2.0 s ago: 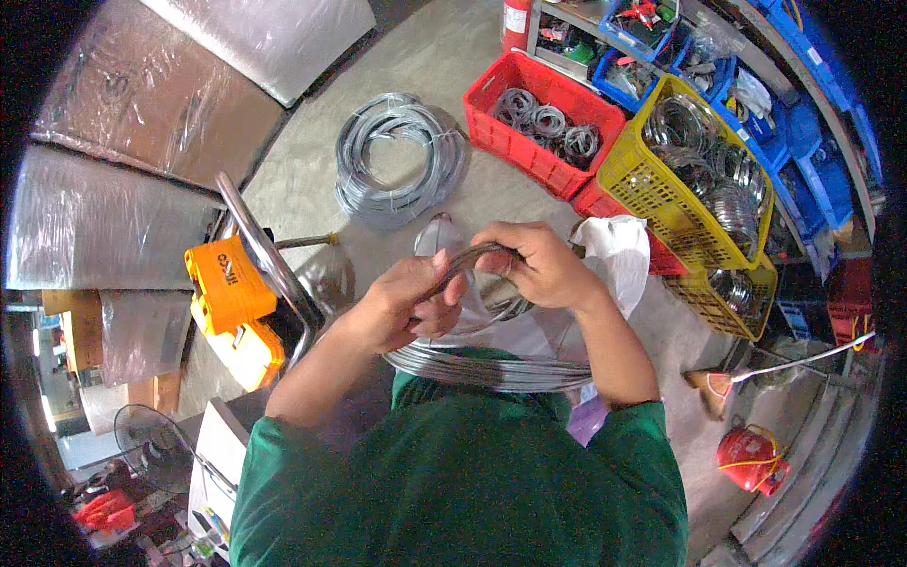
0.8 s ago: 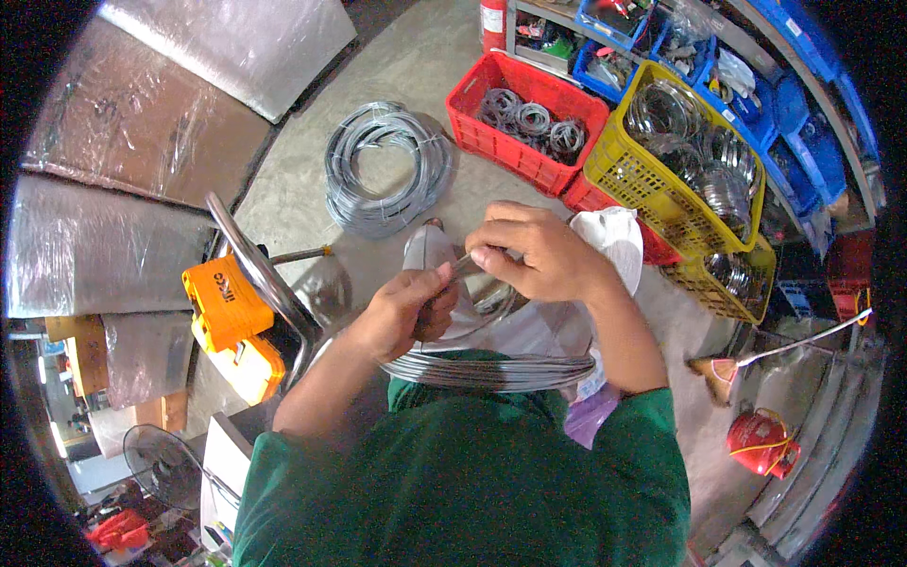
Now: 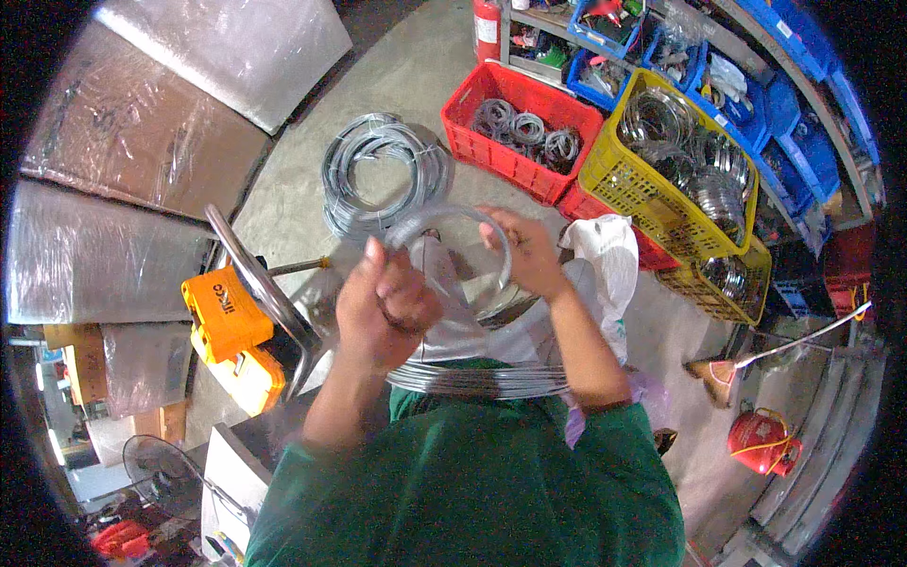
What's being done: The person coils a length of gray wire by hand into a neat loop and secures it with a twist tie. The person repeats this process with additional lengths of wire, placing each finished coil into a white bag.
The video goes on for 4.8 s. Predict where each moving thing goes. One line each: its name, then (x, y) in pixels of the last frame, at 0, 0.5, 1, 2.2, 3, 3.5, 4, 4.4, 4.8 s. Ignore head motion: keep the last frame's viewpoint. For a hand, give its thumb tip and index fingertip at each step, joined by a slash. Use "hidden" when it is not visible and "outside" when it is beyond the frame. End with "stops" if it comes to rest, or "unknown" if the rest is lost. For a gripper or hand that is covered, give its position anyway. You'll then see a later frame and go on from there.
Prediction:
gray wire length: (451, 255) (466, 231) (425, 208) (448, 291) (450, 299) (466, 287) (467, 302) (478, 280) (475, 283)
left hand: (362, 243)/(381, 297) (491, 285)/(480, 269) (448, 260)/(439, 246) (456, 370)/(433, 346) (456, 354)/(435, 335) (431, 298)/(456, 305) (455, 332)/(449, 353) (464, 298)/(481, 310) (436, 259)/(425, 310)
right hand: (484, 231)/(472, 229) (462, 314)/(455, 301) (450, 302)/(451, 292) (492, 312)/(493, 302) (499, 323)/(494, 301) (492, 289)/(494, 274) (493, 293)/(484, 276) (503, 281)/(485, 262) (508, 258)/(496, 227)

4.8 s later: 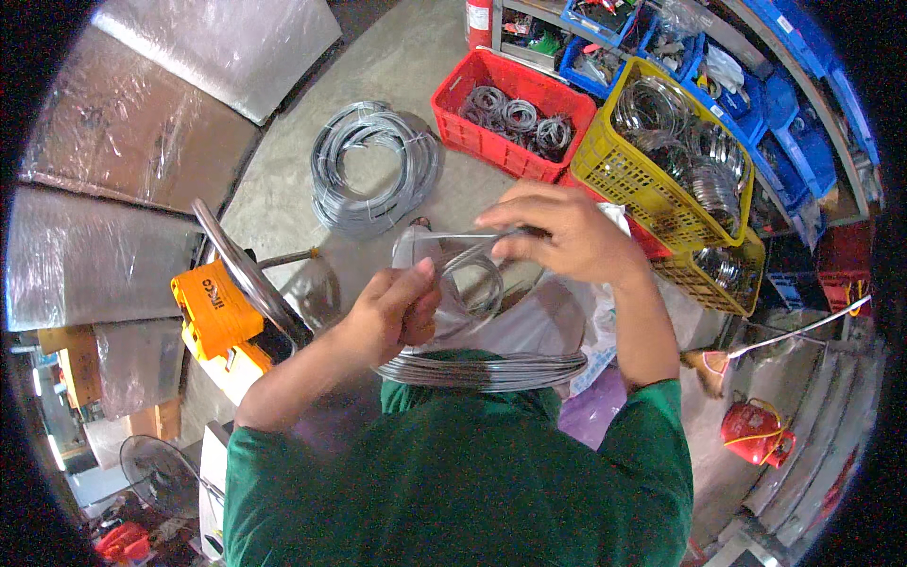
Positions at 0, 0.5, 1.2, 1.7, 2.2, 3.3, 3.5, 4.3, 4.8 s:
gray wire length: (465, 276) (409, 189) (439, 236) (395, 190) (438, 256) (459, 295) (456, 264) (427, 263) (444, 287)
left hand: (424, 252)/(413, 305) (367, 220)/(391, 248) (467, 294)/(450, 277) (430, 243)/(406, 236) (424, 277)/(393, 303) (408, 241)/(394, 285) (393, 214)/(393, 257) (366, 219)/(363, 260) (373, 259)/(382, 312)
right hand: (499, 251)/(486, 219) (443, 282)/(433, 275) (466, 305)/(472, 291) (459, 250)/(463, 235) (461, 266)/(435, 235) (504, 184)/(495, 205) (485, 200)/(471, 211) (537, 256)/(562, 253) (556, 230)/(565, 216)

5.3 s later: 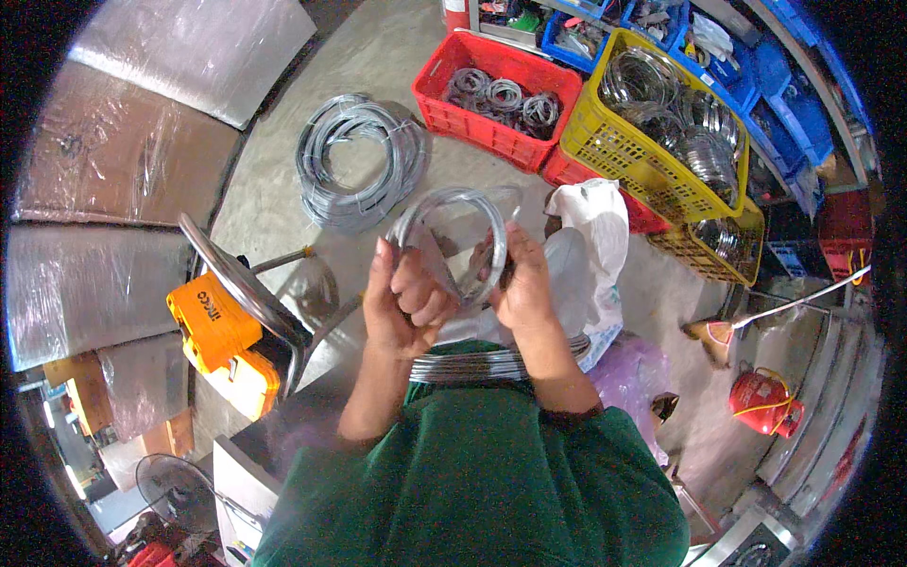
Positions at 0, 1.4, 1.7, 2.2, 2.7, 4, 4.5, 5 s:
gray wire length: (449, 244) (451, 247) (456, 235) (461, 229) (420, 229) (408, 237) (460, 255) (488, 361)
left hand: (373, 240)/(395, 287) (370, 217)/(384, 269) (395, 221)/(426, 272) (388, 230)/(424, 266) (345, 237)/(394, 254) (337, 260)/(388, 248) (411, 247)/(436, 269) (494, 327)/(494, 333)
right hand: (513, 223)/(492, 234) (532, 303)/(556, 299) (527, 258)/(536, 252) (503, 250)/(490, 244) (471, 270)/(467, 268) (442, 284)/(444, 281) (469, 309)/(482, 312) (495, 340)/(496, 317)

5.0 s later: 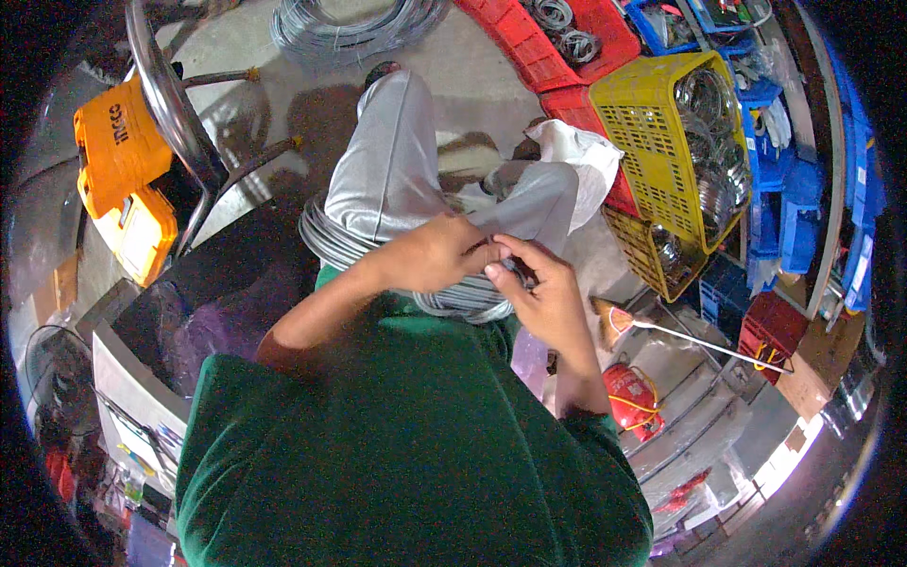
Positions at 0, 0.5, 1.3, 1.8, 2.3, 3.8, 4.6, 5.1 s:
gray wire length: (475, 288) (479, 290) (487, 301) (482, 313) (487, 290) hidden hidden hidden
left hand: (501, 254)/(486, 255) (462, 202)/(487, 209) (476, 266)/(473, 275) (468, 285)/(467, 303) (493, 224)/(491, 261) (411, 273)/(401, 260) (419, 258)/(415, 250) (407, 261)/(406, 250)
right hand: (498, 270)/(501, 240) (489, 293)/(489, 284) (524, 289)/(510, 291) (496, 321)/(499, 305) (515, 269)/(505, 254) (500, 129)/(490, 133) (490, 291)/(489, 278) (488, 263)/(507, 256)

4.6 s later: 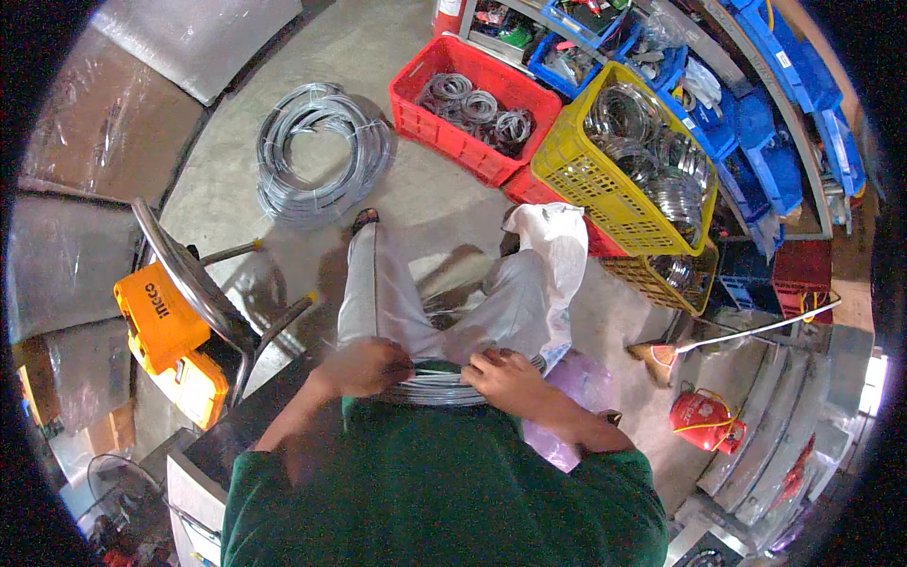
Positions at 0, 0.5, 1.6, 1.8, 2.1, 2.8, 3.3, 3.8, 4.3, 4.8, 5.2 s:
gray wire length: hidden (426, 362) (239, 185) (234, 201) (319, 265) (400, 315) (426, 308) (430, 288) (451, 311) (434, 301) (421, 288)
left hand: (407, 376)/(405, 370) (402, 380)/(400, 372) (215, 285)/(243, 299) (159, 291)/(179, 285) (443, 320)/(401, 298) (366, 340)/(357, 330) (350, 300)/(316, 246) (445, 305)/(449, 278) (464, 319)/(468, 318) (402, 268)/(449, 289) (330, 243)/(356, 213)
right hand: (478, 386)/(473, 375) (456, 366)/(471, 355) (572, 111)/(562, 132) (541, 147)/(521, 157) (513, 279)/(496, 247) (517, 315)/(521, 253) (446, 368)/(435, 356) (486, 303)/(477, 268) (462, 302)/(457, 284) (455, 316)/(447, 278) (434, 297)/(430, 270)

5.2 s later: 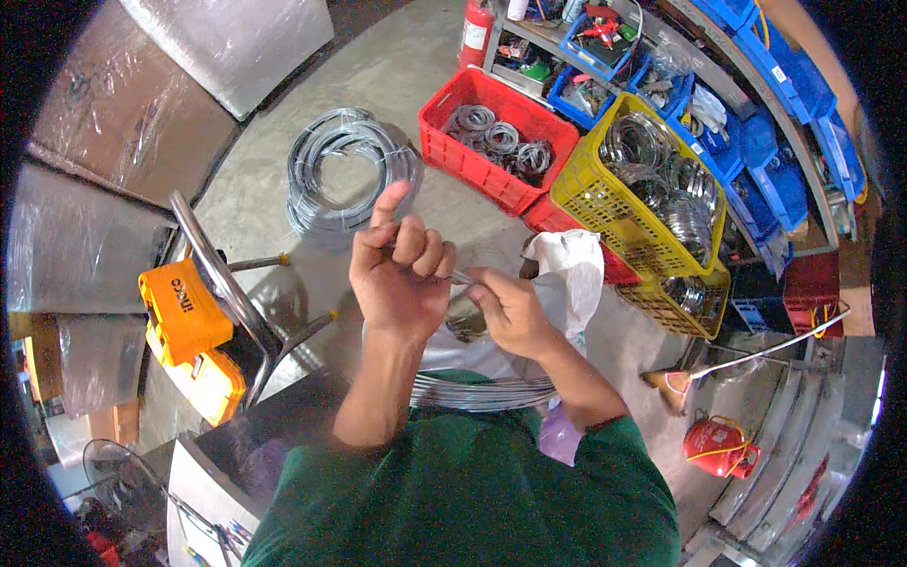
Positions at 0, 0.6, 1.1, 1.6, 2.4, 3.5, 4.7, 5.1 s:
gray wire length: (456, 279) (476, 273) (446, 251) (408, 275) (380, 274) (393, 286) (395, 280) (412, 288)
left hand: (381, 229)/(407, 204) (464, 278)/(477, 317) (480, 270)/(466, 268) (446, 298)/(436, 295) (317, 267)/(326, 338) (438, 289)/(424, 319) (434, 299)/(410, 315) (452, 338)/(425, 323)
right hand: (465, 293)/(462, 270) (494, 253)/(487, 237) (447, 317)/(444, 311) (463, 295)/(473, 284) (411, 318)/(401, 315) (445, 314)/(458, 294) (441, 349)/(439, 335) (413, 369)/(413, 368)

